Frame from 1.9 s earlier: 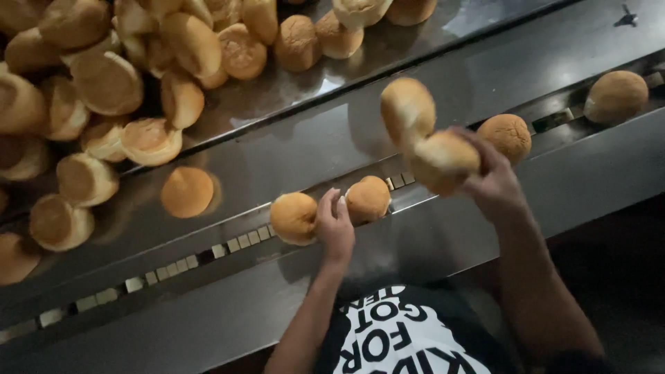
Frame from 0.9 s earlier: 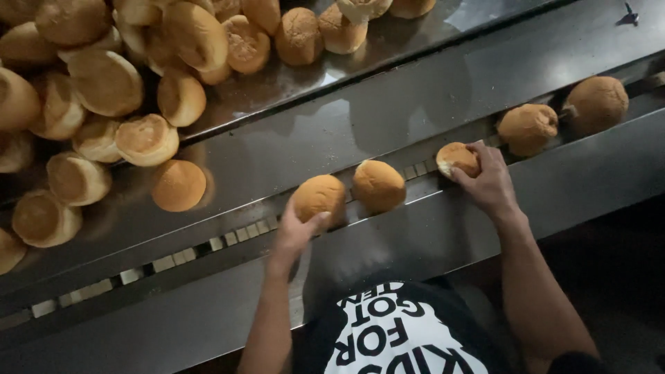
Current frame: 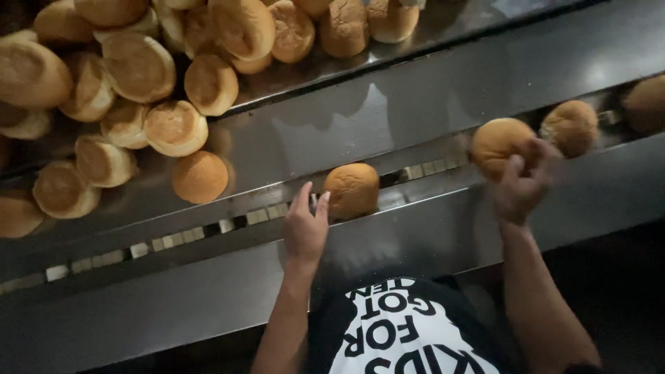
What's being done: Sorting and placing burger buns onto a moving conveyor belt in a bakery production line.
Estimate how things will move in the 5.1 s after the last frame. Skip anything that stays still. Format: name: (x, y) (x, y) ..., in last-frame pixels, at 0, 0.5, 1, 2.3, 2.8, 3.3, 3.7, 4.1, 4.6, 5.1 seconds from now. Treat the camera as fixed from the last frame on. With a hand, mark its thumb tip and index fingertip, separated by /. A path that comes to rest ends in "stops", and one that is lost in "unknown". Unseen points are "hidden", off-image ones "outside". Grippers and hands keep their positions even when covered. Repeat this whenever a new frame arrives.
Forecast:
golden burger bun: (503, 148) (487, 144) (537, 135) hidden hidden hidden hidden hidden hidden hidden
golden burger bun: (199, 177) (213, 170) (277, 207) outside outside outside hidden hidden hidden hidden
golden burger bun: outside outside outside (460, 181) (574, 130) (644, 124) (644, 124) hidden hidden hidden
golden burger bun: hidden hidden hidden (494, 121) (451, 190) (433, 186) (448, 172) (497, 165) stops
golden burger bun: hidden hidden hidden (436, 139) (439, 205) (305, 245) (335, 211) (382, 194) stops
golden burger bun: hidden hidden hidden (343, 117) (343, 117) (343, 117) (343, 117) (332, 116) (338, 196) (343, 218)
golden burger bun: (211, 84) (211, 84) (211, 84) (211, 84) (211, 84) (211, 84) (211, 84) (211, 84) (211, 84) (294, 167)
golden burger bun: (176, 128) (176, 128) (176, 128) (176, 128) (176, 128) (176, 128) (176, 128) (176, 128) (173, 127) (246, 182)
golden burger bun: (126, 123) (126, 123) (126, 123) (126, 123) (126, 123) (126, 123) (126, 123) (126, 123) (126, 123) (210, 146)
golden burger bun: (105, 160) (105, 160) (105, 160) (105, 160) (105, 160) (105, 160) (105, 160) (105, 160) (105, 160) (165, 175)
golden burger bun: (65, 189) (65, 189) (65, 189) (65, 189) (65, 189) (65, 189) (65, 189) (65, 189) (65, 189) (111, 188)
left hand: (326, 197)/(310, 182) (232, 178)/(191, 164) (304, 226)/(268, 194) (351, 171)/(334, 137) (342, 214)/(337, 174) (316, 223)/(294, 191) (358, 225)/(346, 198) (292, 188)/(283, 173) (217, 147)/(182, 115) (263, 206)/(260, 180)
right hand: (520, 159)/(531, 140) (512, 143)/(512, 137) (439, 58)/(454, 20) (495, 160)/(484, 165) (557, 123)/(551, 128) (437, 197)/(438, 156) (431, 181)/(451, 154) (329, 144)/(330, 97) (357, 213)/(343, 186) (304, 197)/(268, 167)

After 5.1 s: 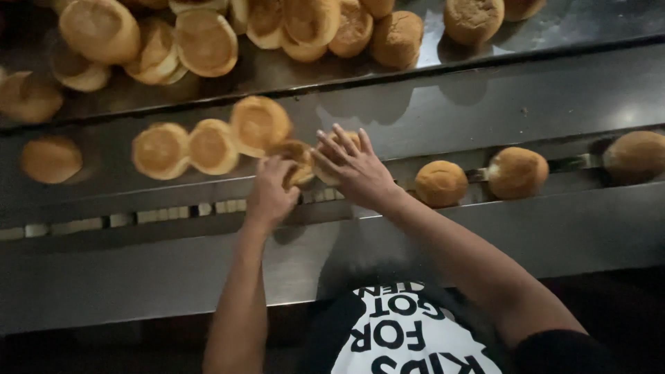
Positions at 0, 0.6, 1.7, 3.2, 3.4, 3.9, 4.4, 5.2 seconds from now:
golden burger bun: (338, 156) (398, 186) (520, 173) hidden hidden hidden hidden hidden
golden burger bun: (291, 163) (274, 171) hidden (553, 166) (553, 166) hidden hidden hidden
golden burger bun: (260, 125) (302, 149) (402, 181) (437, 168) (437, 168) (437, 168) (437, 168) hidden
golden burger bun: (213, 145) (231, 162) (345, 153) (363, 191) (377, 189) (405, 183) stops
golden burger bun: (161, 151) (182, 170) (182, 170) (264, 203) (264, 200) (230, 129) stops
golden burger bun: hidden hidden (317, 13) (317, 13) (317, 13) (305, 4) (315, 81) (659, 166)
golden burger bun: (206, 43) (206, 43) (206, 43) (206, 43) (206, 43) (206, 43) (210, 36) (283, 214)
golden burger bun: (153, 51) (153, 51) (153, 51) (153, 51) (153, 51) (153, 51) (156, 56) (266, 156)
left hand: (295, 190)/(297, 165) (253, 165)/(260, 158) (344, 180)/(349, 151) (285, 199)/(273, 195) (279, 195)/(267, 184) (216, 97)/(208, 54) (217, 75)/(195, 45) (259, 191)/(271, 172)
right hand: (336, 187)/(309, 153) (401, 163)/(416, 158) (409, 164)/(409, 166) (362, 197)/(378, 171) (386, 179)/(402, 151) (309, 46)/outside (342, 77)/(339, 88) (342, 181)/(347, 147)

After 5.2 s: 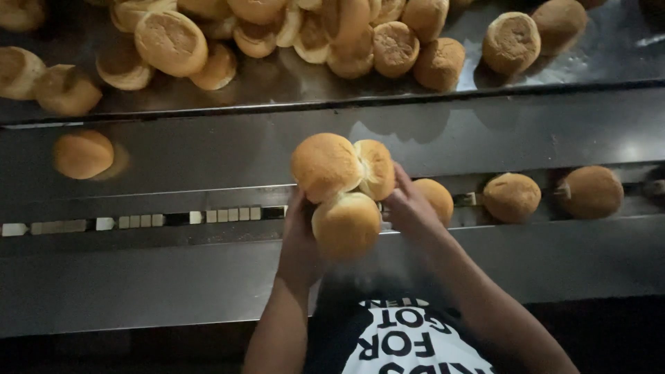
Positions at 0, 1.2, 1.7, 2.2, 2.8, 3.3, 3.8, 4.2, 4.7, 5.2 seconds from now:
golden burger bun: (374, 169) outside outside outside outside hidden hidden hidden hidden hidden
golden burger bun: (346, 224) (390, 243) (388, 207) (434, 203) (471, 192) (512, 181) stops
golden burger bun: (326, 166) (283, 203) (307, 213) (365, 209) (419, 203) hidden hidden hidden hidden hidden
golden burger bun: (439, 63) (439, 63) (439, 63) (439, 63) (436, 61) (408, 43) (405, 143) (473, 201) (621, 187) (621, 187)
golden burger bun: hidden (352, 59) (352, 59) (352, 59) (348, 53) (360, 75) (330, 216) (374, 211) (444, 210) (481, 199)
golden burger bun: (395, 49) (395, 49) (395, 49) (395, 49) (395, 49) (362, 101) (323, 164) (365, 173) (420, 153) (420, 165)
left hand: (330, 200)/(333, 182) (267, 224)/(286, 209) (297, 222)/(300, 220) (346, 219)/(345, 200) (370, 101)/(370, 66) (362, 115)/(370, 68) (319, 205)/(301, 204) (354, 213)/(348, 202) (427, 228)/(428, 198) (405, 227)/(404, 216)
right hand: (388, 195)/(387, 163) (392, 244)/(387, 209) (400, 214)/(412, 198) (422, 197)/(429, 184) (424, 91)/(440, 50) (386, 103)/(409, 52) (396, 168)/(397, 145) (485, 227)/(472, 190) (408, 162)/(425, 122) (404, 190)/(439, 152)

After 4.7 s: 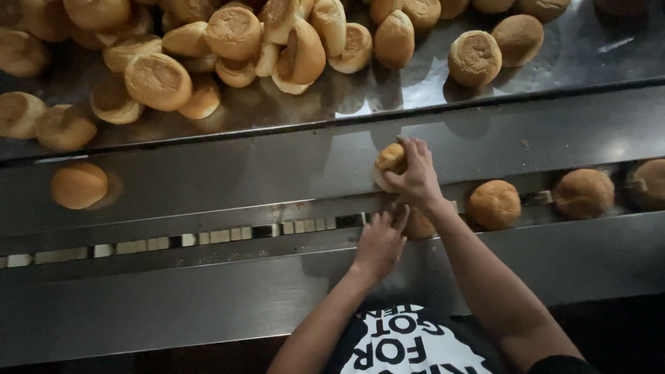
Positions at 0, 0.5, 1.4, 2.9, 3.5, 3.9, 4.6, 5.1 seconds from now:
golden burger bun: (418, 220) (450, 207) (450, 207) (450, 207) hidden hidden hidden hidden
golden burger bun: (392, 166) (384, 179) (664, 184) (664, 184) (664, 184) (664, 184) hidden hidden
golden burger bun: (304, 52) (304, 52) (306, 60) (408, 236) (473, 200) (588, 205) stops
golden burger bun: hidden hidden hidden (327, 137) (335, 195) (318, 208) (321, 238) (461, 207)
golden burger bun: hidden hidden hidden (366, 156) (391, 215) (455, 209) (525, 211) (525, 211)
golden burger bun: hidden hidden hidden (373, 105) (390, 168) (363, 187) (439, 223) (464, 210)
left hand: (406, 238)/(406, 208) (383, 238)/(383, 228) (315, 71)/(288, 37) (340, 146)/(323, 153) (336, 205)/(348, 208) (323, 224)/(309, 219) (326, 254)/(331, 257) (313, 217)/(303, 201)
right hand: (385, 175)/(399, 136) (378, 203)/(409, 164) (405, 175)/(406, 156) (400, 244)/(376, 220) (452, 207)/(467, 178) (431, 219)/(452, 184) (439, 240)/(433, 198) (409, 206)/(411, 177)

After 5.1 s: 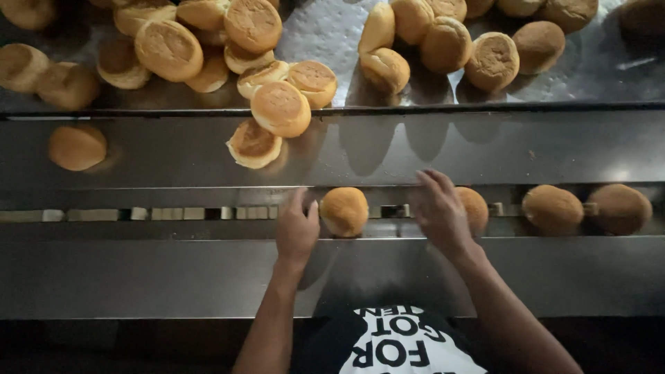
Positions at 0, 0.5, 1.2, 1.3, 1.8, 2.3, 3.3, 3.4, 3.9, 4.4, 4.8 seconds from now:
golden burger bun: (255, 143) (260, 147) (489, 180) (489, 180) (489, 180) (489, 180) (489, 180) (489, 180) (489, 180) (489, 180) hidden
golden burger bun: (281, 108) (280, 112) (354, 181) (373, 192) (585, 188) (585, 188) (585, 188) (585, 188) (585, 188) hidden hidden
golden burger bun: (262, 78) (262, 78) (305, 170) (306, 164) (310, 197) (255, 243) (316, 194) (323, 176) stops
golden burger bun: (311, 84) (311, 84) (311, 84) (311, 84) (311, 84) (325, 172) (367, 170) stops
golden burger bun: (384, 71) (384, 71) (384, 71) (384, 71) (384, 71) (384, 71) (384, 71) (384, 71) (329, 104) (333, 197) (359, 206)
golden burger bun: (377, 28) (377, 28) (377, 28) (377, 28) (377, 28) (377, 28) (377, 28) (377, 28) (329, 70) (275, 132) (282, 187)
golden burger bun: hidden hidden hidden hidden hidden hidden (409, 17) (409, 17) (356, 43) (271, 84) (271, 84)
golden burger bun: (446, 45) (446, 45) (446, 45) (446, 45) (446, 45) (446, 45) (446, 45) (446, 45) (404, 34) (295, 52) (295, 52)
left hand: (313, 203)/(305, 187) (278, 166)/(259, 144) (317, 209)/(314, 161) (317, 181)/(313, 152) (303, 194)/(301, 183) (258, 246)/(256, 227) (310, 195)/(311, 185) (313, 190)/(314, 178) (303, 132)/(276, 122) (264, 112)/(248, 138) (283, 178)/(277, 163)
right hand: (411, 203)/(416, 174) (288, 136)/(289, 91) (366, 169)/(356, 175) (383, 177)/(371, 182) (404, 196)/(411, 165) (331, 185)/(334, 154) (393, 164)/(400, 146) (391, 118)/(407, 91) (337, 129)/(342, 93) (347, 221)/(345, 191) (367, 232)/(367, 211)

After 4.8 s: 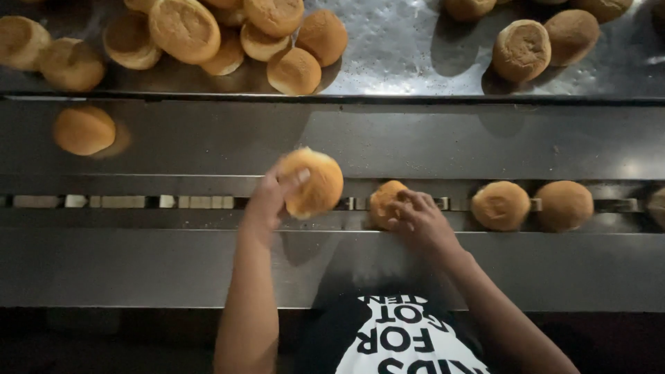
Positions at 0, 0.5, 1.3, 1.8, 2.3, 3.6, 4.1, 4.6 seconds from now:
golden burger bun: (392, 205) (429, 190) (429, 190) (429, 190) (429, 190) hidden hidden hidden
golden burger bun: (310, 183) (357, 203) (428, 196) (482, 191) (482, 191) hidden hidden hidden
golden burger bun: (294, 72) (294, 72) (287, 88) (374, 175) (437, 204) (542, 202) hidden hidden
golden burger bun: (321, 37) (321, 37) (319, 54) (366, 126) (404, 172) (469, 185) (469, 185) hidden
golden burger bun: (184, 28) (184, 28) (184, 28) (193, 27) (288, 152) (369, 197) hidden hidden
golden burger bun: hidden hidden hidden (278, 8) (278, 8) (278, 8) outside (304, 47)
clump of burger buns: hidden hidden hidden hidden hidden (170, 14) outside (218, 22)
left hand: (311, 173)/(300, 156) (355, 204)/(343, 190) (253, 137)/(227, 113) (216, 55)/(176, 14) (279, 155)/(272, 152) (105, 99)/(61, 87) outside outside
right hand: (389, 228)/(389, 206) (358, 159)/(353, 142) (298, 110)/(290, 70) (378, 199)/(369, 158) (419, 206)/(433, 166) (356, 188)/(364, 150) (265, 42)/outside (282, 58)/(279, 20)

